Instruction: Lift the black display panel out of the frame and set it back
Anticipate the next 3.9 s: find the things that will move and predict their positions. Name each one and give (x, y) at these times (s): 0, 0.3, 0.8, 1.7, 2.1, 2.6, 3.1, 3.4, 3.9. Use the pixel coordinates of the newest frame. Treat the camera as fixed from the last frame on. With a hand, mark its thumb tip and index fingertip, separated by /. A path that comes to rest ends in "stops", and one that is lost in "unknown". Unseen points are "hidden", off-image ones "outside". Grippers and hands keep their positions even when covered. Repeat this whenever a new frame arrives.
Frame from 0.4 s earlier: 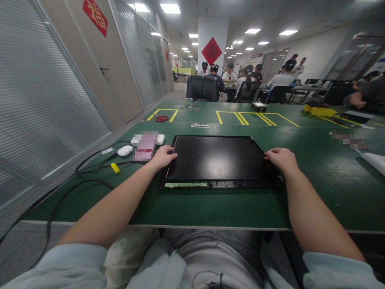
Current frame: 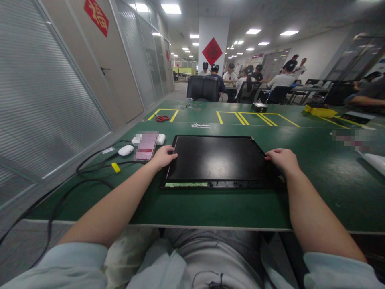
left hand: (179, 156)/(178, 154) (180, 158)/(176, 154) (178, 158)/(175, 154) (176, 158)/(176, 148) (171, 155)/(174, 145) (171, 156)/(176, 146) (172, 154)/(176, 141) (172, 151)/(173, 139) (173, 148)/(170, 139)

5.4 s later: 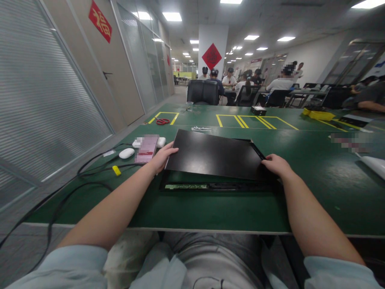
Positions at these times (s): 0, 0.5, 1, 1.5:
black display panel: (216, 154) (216, 153) (217, 151) (219, 145)
left hand: (178, 150)/(181, 141) (179, 149)/(182, 140) (176, 146)/(178, 133) (169, 144)/(175, 131)
right hand: (262, 161)/(263, 161) (261, 160)/(267, 155) (261, 153)/(262, 157) (280, 141)/(274, 142)

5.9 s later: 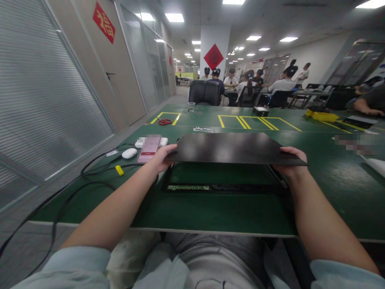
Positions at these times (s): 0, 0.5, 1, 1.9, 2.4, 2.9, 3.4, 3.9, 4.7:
black display panel: (232, 148) (230, 148) (218, 147) (213, 152) (214, 153) (216, 154) (217, 155) stops
left hand: (178, 148)/(179, 146) (181, 148)/(180, 145) (175, 146)/(175, 139) (170, 146)/(166, 139) (173, 148)/(168, 141) (175, 149)/(170, 143) (177, 151)/(172, 145) (178, 153)/(174, 147) (179, 154)/(175, 149)
right hand: (280, 150)/(274, 142) (275, 149)/(275, 145) (273, 152)/(269, 148) (267, 152)/(270, 152) unknown

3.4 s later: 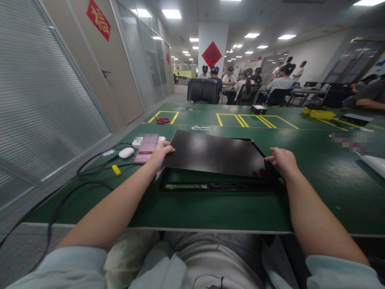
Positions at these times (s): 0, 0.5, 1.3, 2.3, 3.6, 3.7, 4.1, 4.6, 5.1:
left hand: (175, 150)/(170, 144) (176, 152)/(171, 146) (177, 153)/(172, 148) (178, 154)/(173, 148) (179, 148)/(180, 145) (179, 149)/(180, 145) (180, 150)/(179, 146) (180, 152)/(177, 150) (179, 157)/(177, 157)
right hand: (269, 150)/(268, 153) (269, 150)/(267, 155) (267, 154)/(267, 158) stops

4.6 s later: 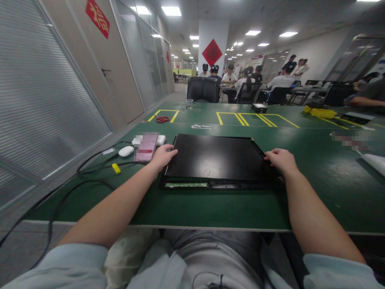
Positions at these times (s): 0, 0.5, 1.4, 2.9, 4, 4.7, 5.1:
left hand: (180, 151)/(177, 149) (179, 156)/(177, 156) (178, 157)/(176, 156) (176, 156)/(177, 148) (172, 154)/(177, 141) (175, 149)/(172, 140) (179, 146)/(175, 141)

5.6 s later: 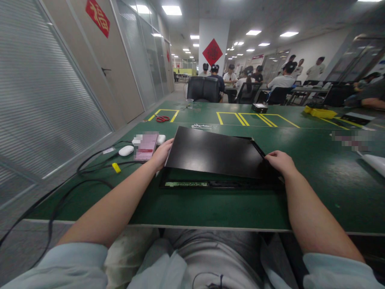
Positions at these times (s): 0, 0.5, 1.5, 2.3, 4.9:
black display panel: (217, 152) (217, 151) (218, 141) (232, 145) (285, 145)
left hand: (180, 142)/(182, 138) (176, 144)/(178, 137) (169, 139)/(172, 122) (175, 142)/(173, 130) (181, 156)/(183, 150)
right hand: (265, 158)/(266, 159) (263, 158)/(265, 153) (275, 147)/(273, 137) (286, 145)/(281, 135) (289, 154)/(296, 150)

